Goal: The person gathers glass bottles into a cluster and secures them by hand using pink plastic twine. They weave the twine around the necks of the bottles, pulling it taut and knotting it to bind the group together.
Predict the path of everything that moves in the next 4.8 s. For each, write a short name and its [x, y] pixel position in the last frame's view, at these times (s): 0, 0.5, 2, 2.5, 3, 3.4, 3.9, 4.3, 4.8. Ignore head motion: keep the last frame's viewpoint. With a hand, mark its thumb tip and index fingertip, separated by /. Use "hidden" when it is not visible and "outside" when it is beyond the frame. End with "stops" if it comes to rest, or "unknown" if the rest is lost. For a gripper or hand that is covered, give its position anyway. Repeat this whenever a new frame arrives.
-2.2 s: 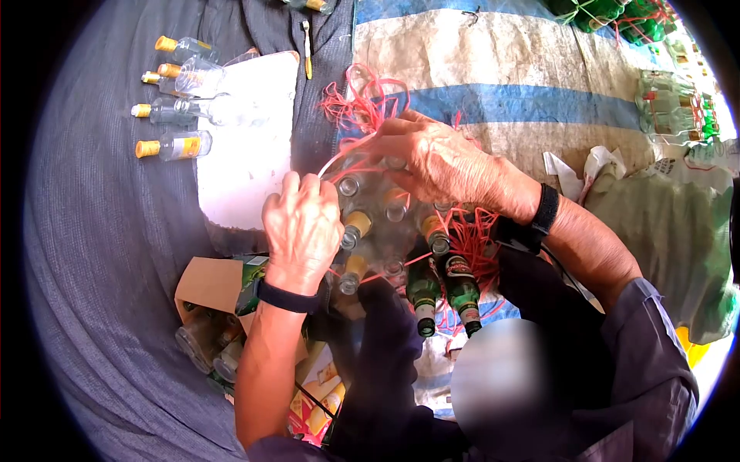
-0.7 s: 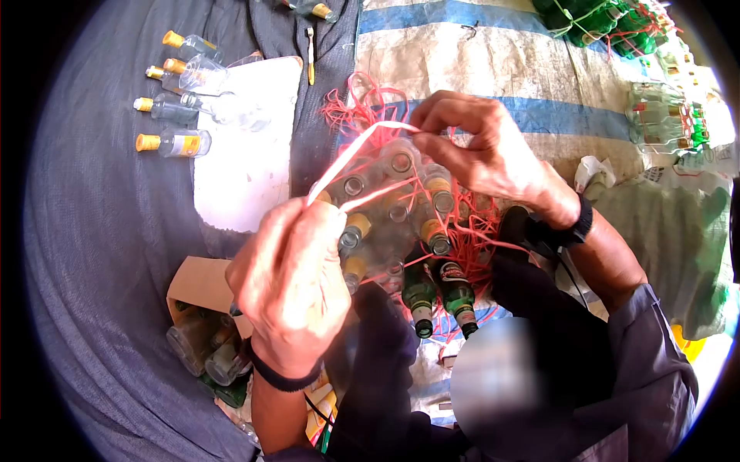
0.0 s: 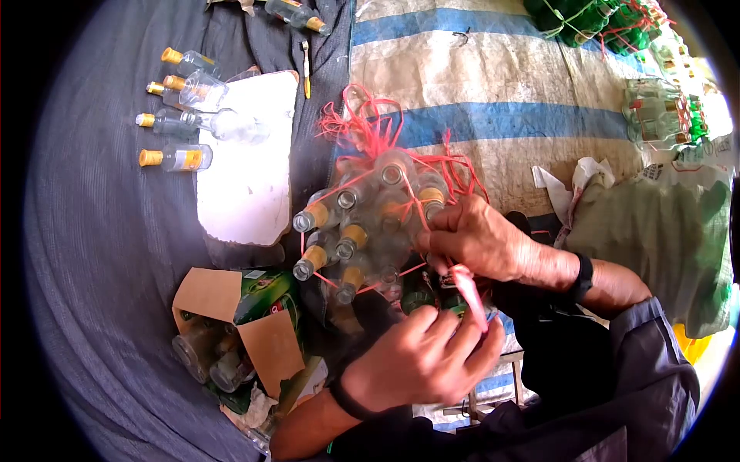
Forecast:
pink plastic twine: [465, 283] [494, 220] [364, 161] [375, 171] [377, 175] [376, 175] [375, 186] [358, 200] [383, 208]
left hand: [468, 333]/[476, 315] [412, 227]/[399, 187] [362, 191]/[358, 172] [366, 204]/[369, 186] [412, 206]/[389, 190] [407, 204]/[388, 189] [388, 209]/[381, 202] [343, 223]/[338, 215] [379, 242]/[383, 243]
right hand: [421, 240]/[439, 255] [438, 178]/[434, 192] [369, 148]/[378, 142] [372, 168]/[377, 157] [372, 171]/[377, 153] [371, 177]/[374, 158] [365, 167]/[378, 158] [362, 168]/[364, 163] [370, 169]/[371, 166]

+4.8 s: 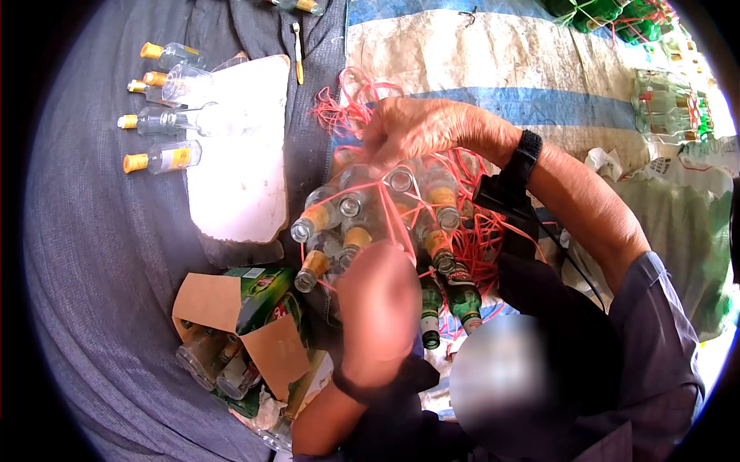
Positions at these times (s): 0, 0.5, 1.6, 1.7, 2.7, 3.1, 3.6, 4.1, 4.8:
pink plastic twine: [392, 214] [393, 208] [378, 162] [378, 160] [368, 142] [374, 166] [368, 233] [398, 220] [381, 215]
left hand: [389, 253]/[394, 253] [392, 242]/[404, 241] [412, 216]/[377, 167] [414, 218]/[381, 172] [409, 218]/[380, 180] [411, 211]/[381, 175] [385, 223]/[381, 218] [417, 263]/[423, 253] [342, 244]/[348, 233]
right hand: [376, 170]/[376, 164] [367, 164]/[383, 158] [331, 129]/[346, 135] [339, 138]/[335, 130] [339, 116]/[343, 112] [278, 137]/[305, 124] [359, 217]/[375, 216] [402, 225]/[415, 245] [394, 243]/[409, 254]

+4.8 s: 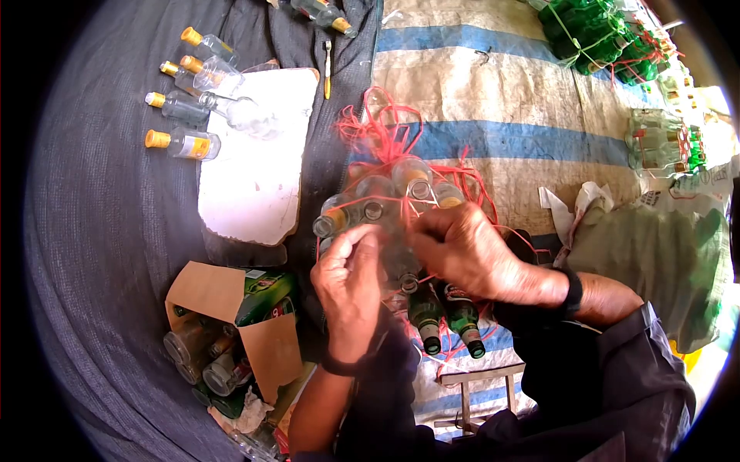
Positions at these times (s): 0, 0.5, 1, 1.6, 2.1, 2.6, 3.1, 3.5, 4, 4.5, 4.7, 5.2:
pink plastic twine: [406, 211] [396, 216] [398, 212] [347, 253] [385, 207] [388, 207] [348, 213] [349, 206] [350, 204] [355, 203] stops
left hand: [368, 234]/[373, 226] [375, 227]/[377, 222] [348, 224]/[358, 221] [347, 275]/[356, 263] [362, 255]/[369, 248] [336, 239]/[332, 236] [321, 221]/[315, 207] [349, 239]/[349, 229] [388, 230]/[367, 231] [373, 231]/[368, 223] [372, 236]/[366, 228] [370, 245]/[369, 228]
right hand: [415, 237]/[426, 249] [391, 293]/[391, 282] [386, 283]/[392, 279] [348, 239]/[351, 226] [343, 216]/[352, 203] [342, 209]/[348, 201] [345, 194]/[344, 181] [340, 195]/[345, 181] [353, 192]/[356, 183] [355, 190]/[357, 184] [352, 190]/[355, 185] [351, 198]/[354, 190]

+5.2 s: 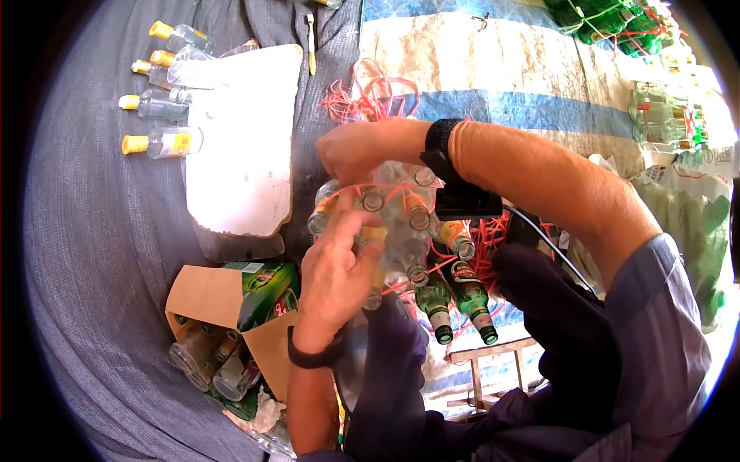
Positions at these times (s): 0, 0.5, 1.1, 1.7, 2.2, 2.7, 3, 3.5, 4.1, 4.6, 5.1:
pink plastic twine: [355, 189] [356, 191] [357, 203] [371, 239] [364, 237] [364, 237] [372, 235] [379, 227] [402, 212] [445, 272] [473, 296]
left hand: [373, 238]/[370, 218] [378, 236]/[369, 223] [364, 240]/[362, 226] [366, 278]/[361, 277] [366, 282]/[364, 271] [366, 271]/[365, 259] [371, 270]/[367, 257] [375, 238]/[366, 223] [359, 218]/[357, 208] [435, 268]/[426, 261] [474, 277]/[474, 269]
right hand: [347, 182]/[349, 174] [353, 184]/[353, 173] [349, 157]/[365, 145] [406, 157]/[412, 151] [414, 267]/[413, 255] [419, 261]/[403, 247] [436, 238]/[419, 231] [472, 242]/[462, 249] [487, 274]/[488, 264] [486, 310]/[488, 301] [454, 243]/[412, 225]

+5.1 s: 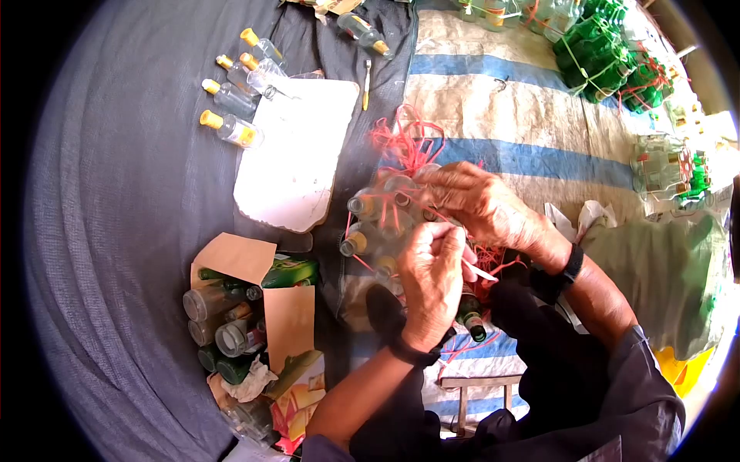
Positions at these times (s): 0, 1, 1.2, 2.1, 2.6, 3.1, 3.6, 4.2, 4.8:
pink plastic twine: [460, 252] [410, 135] [402, 137] [448, 123] [462, 232] [425, 270] [419, 268] [419, 270] [448, 260]
left hand: [459, 226]/[462, 229] [403, 210]/[415, 183] [402, 209]/[414, 181] [401, 198]/[394, 163] [411, 195]/[400, 169] [400, 206]/[392, 178] [375, 214]/[375, 209] [384, 216]/[385, 212] [368, 203]/[369, 197]
right hand: [451, 218]/[423, 195] [366, 113]/[382, 144] [359, 117]/[377, 139] [405, 109]/[417, 127] [416, 189]/[429, 221] [398, 257]/[407, 259] [387, 252]/[397, 262] [388, 257]/[394, 264] [409, 233]/[407, 254]

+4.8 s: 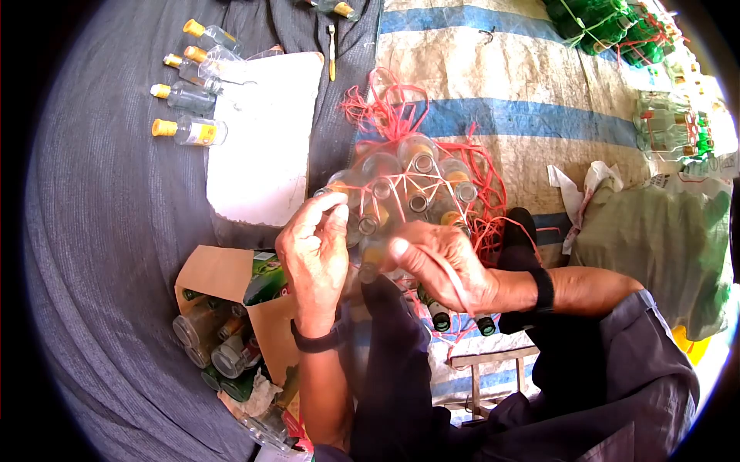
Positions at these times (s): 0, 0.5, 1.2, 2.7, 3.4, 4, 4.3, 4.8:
bundle of clear glass bottles: [395, 208] [395, 208] [393, 185] [379, 156] stops
pink plastic twine: [446, 268] [507, 205] [567, 181] [574, 188] [556, 200] [544, 215] [541, 218] [443, 197]
left hand: [338, 202]/[340, 193] [340, 267]/[298, 259] [344, 205]/[326, 164] [344, 207]/[332, 183] [334, 221]/[322, 211] [476, 228]/[481, 210] [477, 221]/[485, 198] [460, 229]/[466, 224]
right hand: [393, 241]/[395, 262] [455, 159]/[446, 208] [516, 88]/[502, 135] [522, 131]/[517, 176] [505, 146]/[505, 186] [507, 201]/[498, 225] [500, 218]/[492, 226] [511, 163]/[503, 152]

